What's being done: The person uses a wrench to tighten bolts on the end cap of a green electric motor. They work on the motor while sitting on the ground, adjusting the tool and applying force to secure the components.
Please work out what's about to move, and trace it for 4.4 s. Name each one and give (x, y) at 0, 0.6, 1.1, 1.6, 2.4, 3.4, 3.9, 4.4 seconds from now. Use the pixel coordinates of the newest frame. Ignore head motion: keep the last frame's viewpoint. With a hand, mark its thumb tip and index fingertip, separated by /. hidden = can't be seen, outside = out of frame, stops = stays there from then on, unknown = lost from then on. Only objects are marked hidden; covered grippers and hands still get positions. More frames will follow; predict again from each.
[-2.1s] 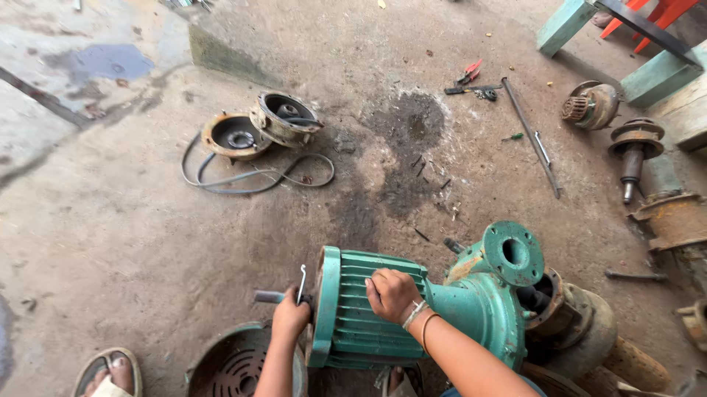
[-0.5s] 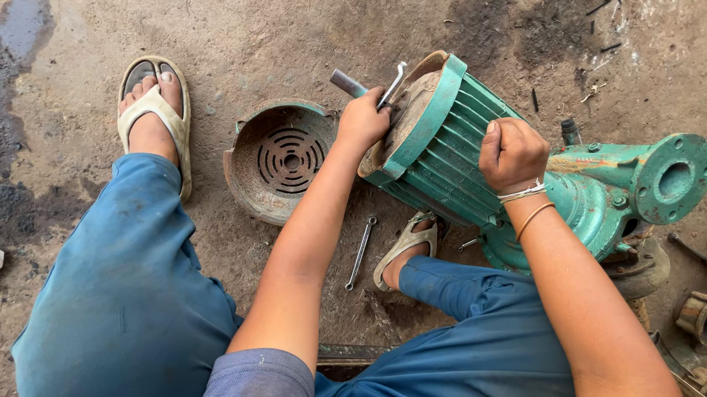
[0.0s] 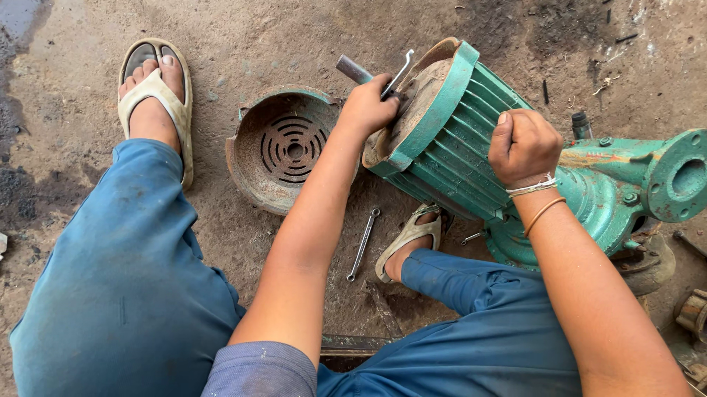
silver offset ring wrench: (393, 82) (390, 76) (335, 79) (365, 76) (272, 138) (216, 219) (96, 289) (120, 269)
left hand: (392, 100)/(388, 77) (388, 95)/(387, 71) (347, 105)/(344, 88) (386, 96)/(368, 92) (286, 141)/(274, 147) (222, 220)/(224, 211) (48, 284)/(112, 244) (93, 259)/(151, 221)

